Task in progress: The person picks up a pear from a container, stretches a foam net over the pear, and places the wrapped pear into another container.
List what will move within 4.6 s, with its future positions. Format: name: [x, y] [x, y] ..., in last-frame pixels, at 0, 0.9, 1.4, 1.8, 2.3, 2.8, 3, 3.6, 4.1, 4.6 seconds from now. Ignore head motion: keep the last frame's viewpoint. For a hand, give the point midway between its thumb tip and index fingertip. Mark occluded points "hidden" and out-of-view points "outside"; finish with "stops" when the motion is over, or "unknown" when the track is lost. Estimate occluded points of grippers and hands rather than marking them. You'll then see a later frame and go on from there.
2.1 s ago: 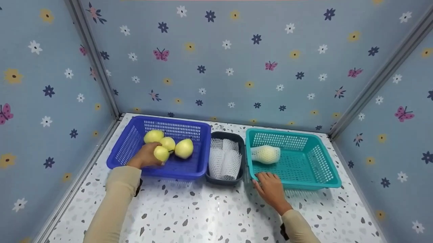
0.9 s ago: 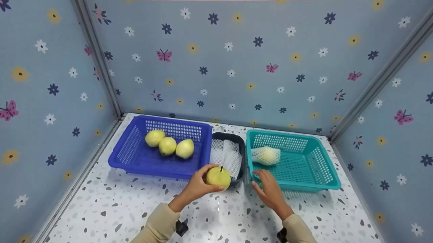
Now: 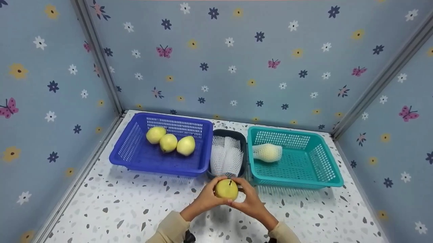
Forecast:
yellow pear: [227, 190] [224, 197] [223, 199] [224, 199] [223, 200] stops
white foam net sleeve: [233, 162] [233, 162] [233, 162] [233, 162] [232, 159] [232, 162] [233, 162] [236, 169] [230, 178] [227, 181]
left hand: [224, 185] [222, 194] [221, 195] [220, 195] [220, 195] [220, 196] [220, 195] [218, 187] [209, 169] [213, 166]
right hand: [223, 186] [221, 194] [227, 179] [225, 166] [226, 164] [232, 154] [235, 152] [240, 157] [235, 165] [234, 167]

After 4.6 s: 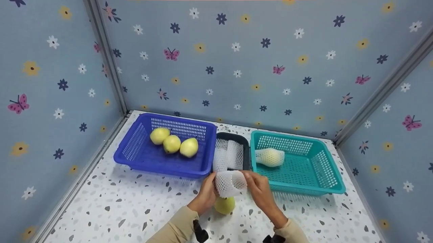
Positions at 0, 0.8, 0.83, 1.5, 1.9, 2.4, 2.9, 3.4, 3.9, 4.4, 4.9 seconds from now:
yellow pear: [225, 205] [225, 205] [225, 205] [225, 205] [226, 203] [225, 204] [226, 203] [225, 198] [226, 195] stops
white foam net sleeve: [230, 184] [227, 190] [228, 190] [224, 198] [224, 200] [225, 203] [226, 202] [225, 197] stops
left hand: [216, 169] [222, 173] [222, 173] [214, 181] [212, 186] [211, 190] [213, 189] [212, 182] [214, 183] stops
right hand: [237, 170] [231, 175] [232, 175] [229, 185] [229, 189] [230, 191] [231, 191] [231, 187] [229, 183] stops

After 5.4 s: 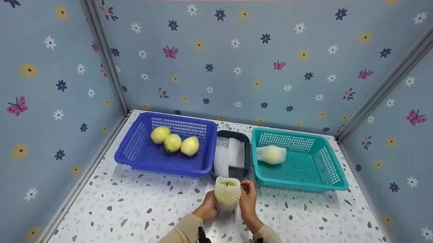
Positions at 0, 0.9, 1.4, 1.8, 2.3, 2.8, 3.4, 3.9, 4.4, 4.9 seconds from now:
yellow pear: [227, 194] [227, 191] [229, 191] [238, 182] [267, 159] [275, 161] [271, 167] [269, 170] [270, 168] [274, 169]
white foam net sleeve: [227, 194] [227, 192] [229, 191] [238, 183] [267, 159] [275, 161] [270, 167] [268, 170] [269, 168] [274, 169]
left hand: [221, 184] [219, 180] [221, 181] [221, 183] [208, 167] [190, 162] stops
right hand: [234, 180] [227, 187] [223, 186] [232, 178] [261, 156] [271, 156] [268, 164] [265, 166] [263, 159] [254, 174]

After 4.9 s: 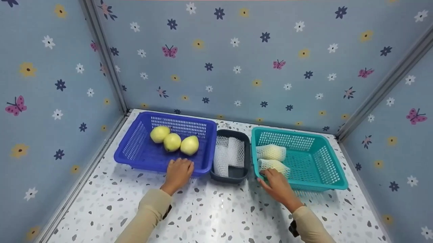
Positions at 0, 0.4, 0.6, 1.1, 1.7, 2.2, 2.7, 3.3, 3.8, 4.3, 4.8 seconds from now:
yellow pear: [189, 145] [189, 145] [189, 145] [189, 145] [189, 145] [192, 144] [195, 142] [198, 143] [197, 139] [199, 138] [208, 147]
left hand: [187, 163] [188, 163] [188, 162] [188, 139] [189, 134] unknown

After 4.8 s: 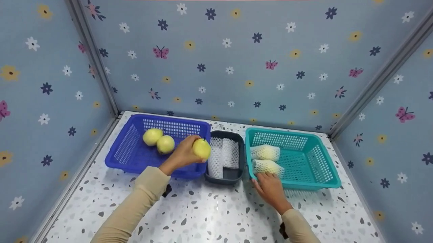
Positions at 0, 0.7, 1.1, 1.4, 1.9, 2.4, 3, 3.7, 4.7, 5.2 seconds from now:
yellow pear: [201, 149] [213, 166] [216, 172] [218, 174] [222, 178] [224, 185] [224, 193] [223, 198] [224, 201] [224, 202]
left hand: [199, 147] [210, 163] [213, 168] [216, 171] [221, 175] [222, 182] [221, 190] [221, 195] [220, 198] [221, 199]
right hand: [248, 175] [248, 174] [248, 172] [234, 169] [220, 174] [220, 180] [220, 187] [218, 193] [218, 196] [219, 197]

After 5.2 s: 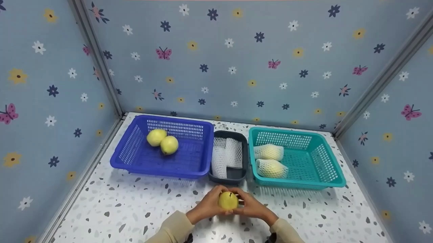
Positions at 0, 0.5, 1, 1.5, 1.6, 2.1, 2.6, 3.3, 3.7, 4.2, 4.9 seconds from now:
white foam net sleeve: [219, 163] [219, 163] [219, 163] [218, 163] [217, 163] [220, 161] [226, 153] [234, 161] [235, 170] stops
left hand: [225, 199] [222, 199] [222, 200] [223, 200] [223, 200] [223, 199] [222, 199] [223, 199] [223, 198] [224, 199] [224, 189]
right hand: [223, 197] [228, 181] [224, 162] [218, 167] [218, 167] [221, 160] [229, 151] [237, 161] [239, 171] stops

